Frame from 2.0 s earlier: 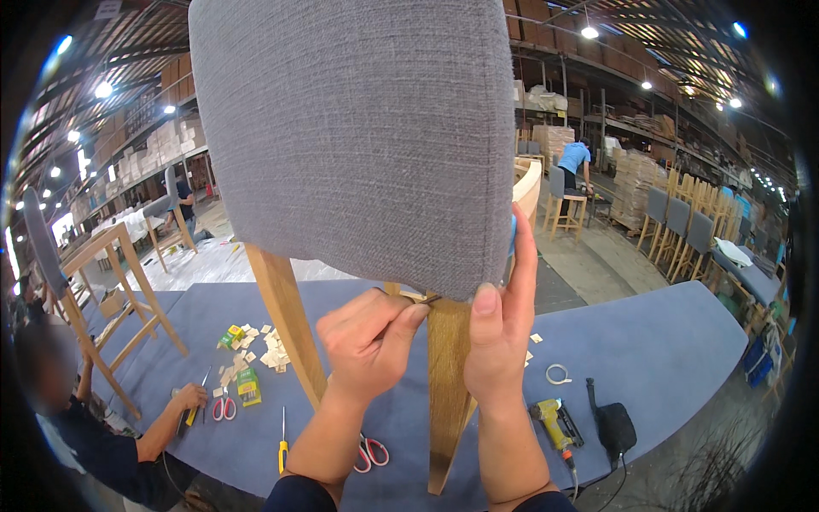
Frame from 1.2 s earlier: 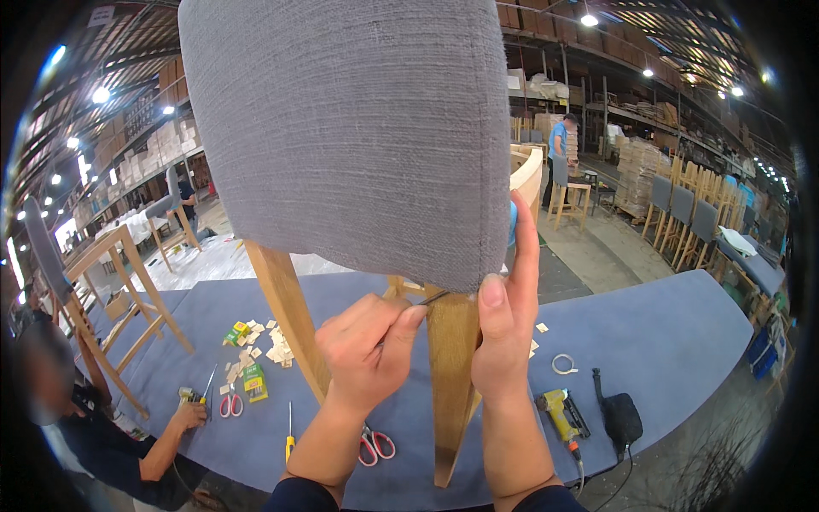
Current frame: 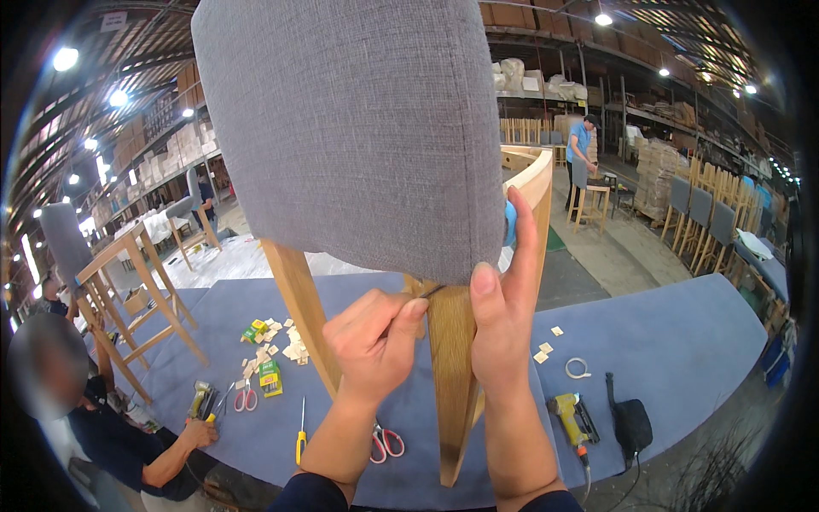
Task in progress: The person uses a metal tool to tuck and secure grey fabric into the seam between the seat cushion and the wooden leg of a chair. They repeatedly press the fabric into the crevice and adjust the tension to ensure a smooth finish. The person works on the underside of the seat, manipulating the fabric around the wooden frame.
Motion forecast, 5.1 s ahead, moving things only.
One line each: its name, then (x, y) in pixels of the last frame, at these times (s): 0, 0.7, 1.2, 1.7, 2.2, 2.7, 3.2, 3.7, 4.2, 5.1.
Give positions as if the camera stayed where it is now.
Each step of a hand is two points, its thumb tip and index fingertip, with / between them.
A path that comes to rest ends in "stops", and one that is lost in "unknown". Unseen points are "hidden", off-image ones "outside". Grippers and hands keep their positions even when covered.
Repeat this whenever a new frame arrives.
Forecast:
thin metal tucking tool: (420, 298) (417, 324) (438, 290) (510, 395) (526, 359) (509, 326) (504, 321) (502, 309) (507, 301) (525, 304)
left hand: (423, 296)/(414, 308) (413, 320)/(403, 332) (419, 299)/(404, 311) (463, 405)/(470, 393) (447, 266)/(445, 254) (448, 266)/(454, 259) (434, 265)/(452, 256) (440, 253)/(459, 251) (434, 257)/(461, 252) (413, 259)/(435, 245)
right hand: (469, 264)/(519, 193) (510, 263)/(511, 192) (488, 256)/(520, 199) (489, 403)/(497, 362) (526, 364)/(521, 351) (505, 336)/(509, 318) (507, 332)/(510, 321) (509, 326)/(508, 310) (514, 311)/(511, 292) (540, 311)/(526, 295)

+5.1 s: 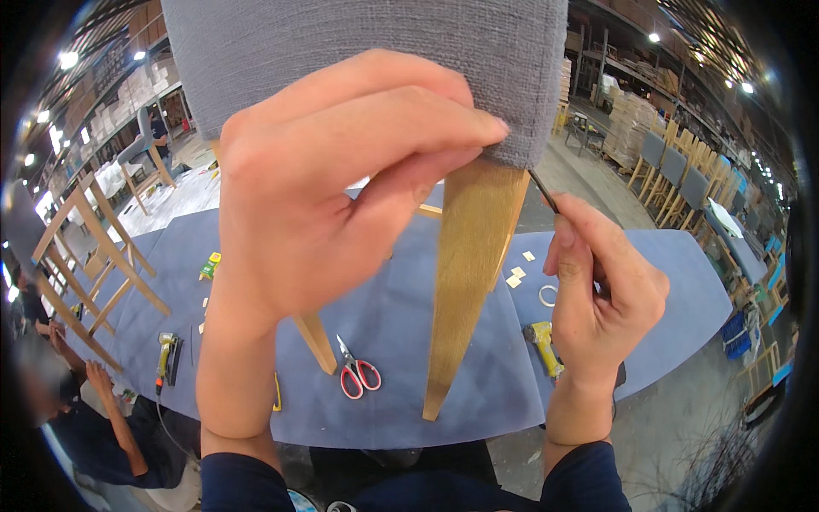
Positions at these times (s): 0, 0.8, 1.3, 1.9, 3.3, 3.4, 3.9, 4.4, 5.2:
thin metal tucking tool: (554, 209) (569, 238) (549, 207) (570, 220) (579, 178) (580, 178) (575, 225) (566, 239) (545, 239)
left hand: (424, 135)/(468, 109) (512, 296)/(472, 223) (512, 295)/(472, 221) (512, 298)/(477, 226) (508, 301)/(475, 226) (508, 301)/(475, 226) (449, 242)/(423, 208) (436, 174)/(430, 161) (445, 192)/(426, 173)
right hand: (571, 220)/(558, 197) (582, 247)/(572, 224) (543, 212)/(542, 204) (582, 225)/(584, 222) (579, 179)/(585, 178) (581, 180)/(587, 177) (588, 234)/(594, 241) (567, 247)/(571, 258) (527, 240)/(545, 233)

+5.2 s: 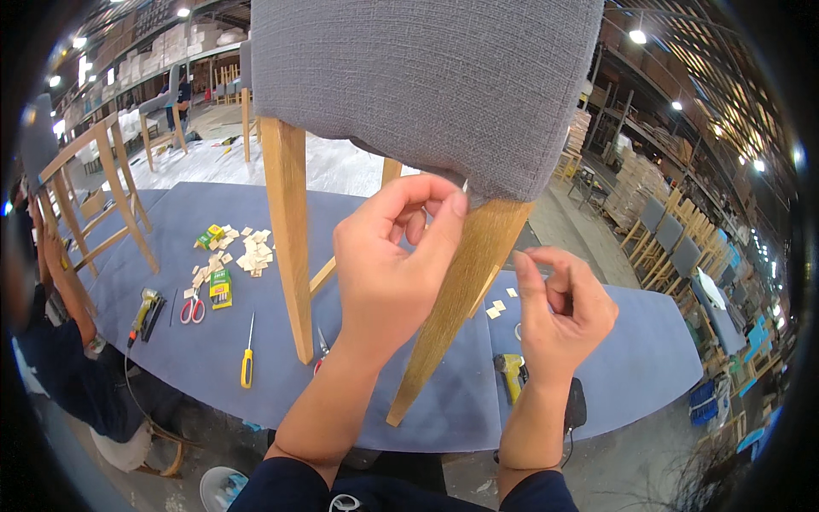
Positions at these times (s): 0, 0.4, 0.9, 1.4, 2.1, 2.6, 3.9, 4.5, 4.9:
thin metal tucking tool: (535, 262) (530, 288) (476, 291) (515, 303) (536, 207) hidden (529, 259) stops
yellow-handled screwdriver: (248, 351) (248, 351) hidden hidden hidden hidden (386, 300) (383, 295) (391, 288)
left hand: (466, 207)/(452, 190) (462, 210)/(462, 197) (438, 221)/(457, 204) (440, 209)/(462, 202) (458, 210)/(475, 191) (302, 283)/(306, 270) (354, 350)/(348, 307) (342, 341)/(337, 307) (337, 339)/(326, 295)
right hand: (520, 261)/(536, 257) (512, 241)/(525, 234) (505, 245)/(499, 199) (502, 251)/(515, 224) (486, 214)/(547, 163) (487, 195)/(562, 150) (494, 201)/(558, 159) (485, 203)/(551, 154) (484, 206)/(552, 153)

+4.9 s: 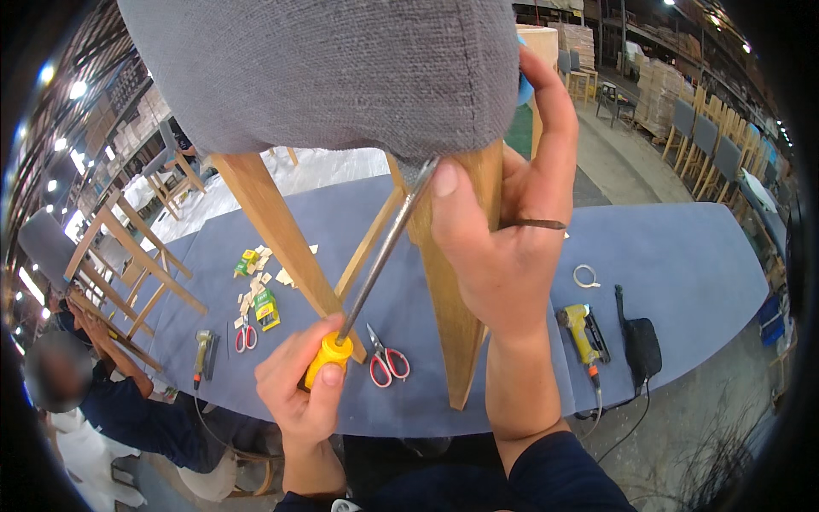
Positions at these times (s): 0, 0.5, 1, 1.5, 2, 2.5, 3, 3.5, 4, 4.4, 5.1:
thin metal tucking tool: (531, 224) (533, 220) (527, 227) (531, 229) (538, 232) (540, 232) (537, 233) (539, 236) (545, 241) (557, 239) (558, 240)
yellow-handled screwdriver: (357, 307) (370, 305) (379, 300) (405, 280) (400, 304) (415, 280) (415, 296) (417, 268) (423, 285) (415, 277) (366, 353)
left hand: (332, 365)/(321, 315) (351, 360)/(326, 313) (360, 340)/(340, 300) (392, 311)/(372, 277) (380, 344)/(359, 305) (396, 312)/(378, 276) (396, 333)/(378, 296) (408, 300)/(383, 261) (408, 311)/(388, 276) (401, 309)/(383, 274) (366, 353)/(351, 331)
right hand: (447, 169)/(522, 63) (446, 156)/(528, 63) (441, 162)/(521, 67) (449, 158)/(532, 71) (455, 158)/(536, 74) (457, 157)/(534, 76) (452, 157)/(532, 73) (455, 164)/(532, 85) (479, 168)/(529, 77) (511, 152)/(525, 79) (550, 165)/(534, 106)

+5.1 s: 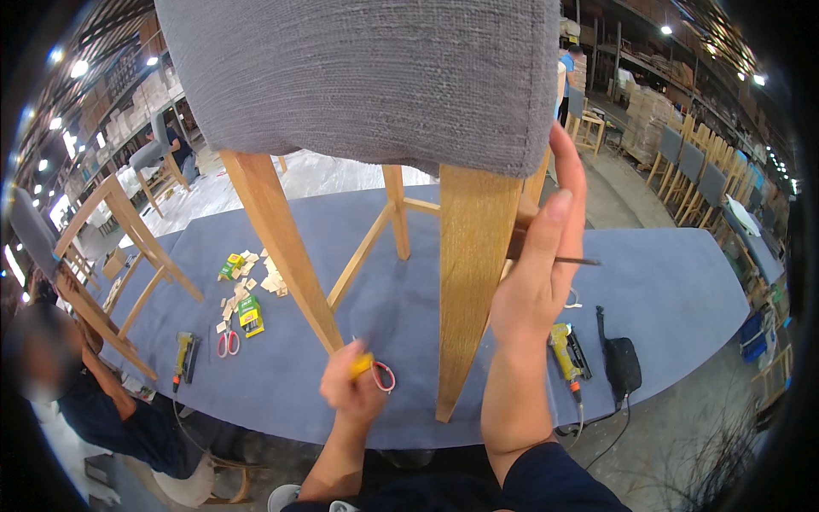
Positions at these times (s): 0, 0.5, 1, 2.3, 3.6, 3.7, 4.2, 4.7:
thin metal tucking tool: (567, 260) (607, 159) hidden (603, 288) (545, 208) (533, 201) (541, 190) (537, 193)
yellow-handled screwdriver: (361, 364) (291, 356) (300, 357) hidden (298, 362) stops
left hand: (365, 363)/(351, 341) (299, 379)/(282, 357) (295, 368)/(284, 353) (454, 175)/(451, 106) (396, 95)/(514, 147) (383, 107)/(526, 148) (419, 117)/(534, 164) (369, 120)/(516, 149)
right hand: (568, 195)/(552, 139) (491, 141)/(576, 23) (583, 203)/(645, 129) (601, 292)/(594, 300) (564, 228)/(569, 219) (549, 222)/(555, 214) (537, 193)/(556, 206) (537, 204)/(557, 221)

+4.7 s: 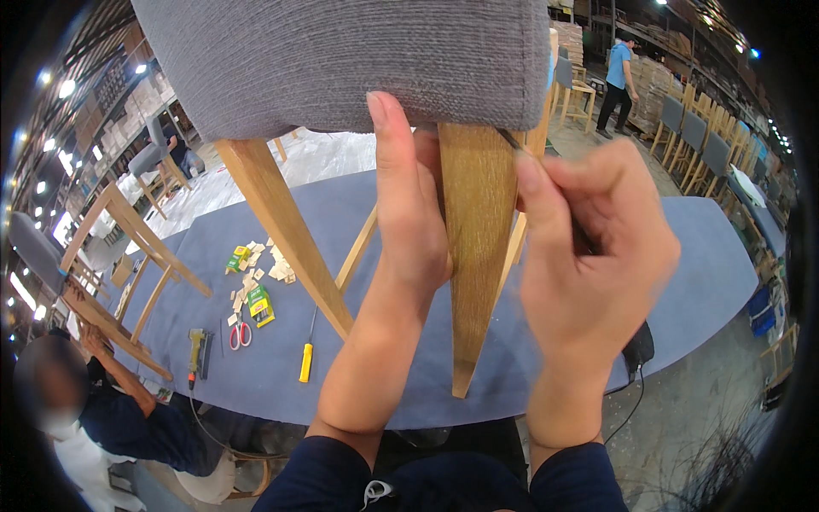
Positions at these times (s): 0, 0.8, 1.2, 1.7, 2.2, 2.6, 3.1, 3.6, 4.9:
thin metal tucking tool: (527, 154) (544, 151) (551, 173) (556, 187) (542, 186) (485, 203) (419, 223) (445, 168) (445, 161)
left hand: (347, 94)/(502, 112) (429, 96)/(527, 142) (421, 89)/(523, 146) (454, 113)/(511, 145) (481, 133)/(440, 102) (475, 254)/(452, 259) (413, 226)/(420, 216) (444, 167)/(431, 183) (435, 162)/(416, 183)
right hand: (528, 165)/(550, 182) (527, 140)/(595, 152) (560, 185)/(608, 178) (560, 197)/(566, 181) (546, 199)/(546, 188) (534, 199)/(534, 188) (555, 132)/(557, 77) (539, 106)/(550, 43) (544, 99)/(557, 49)

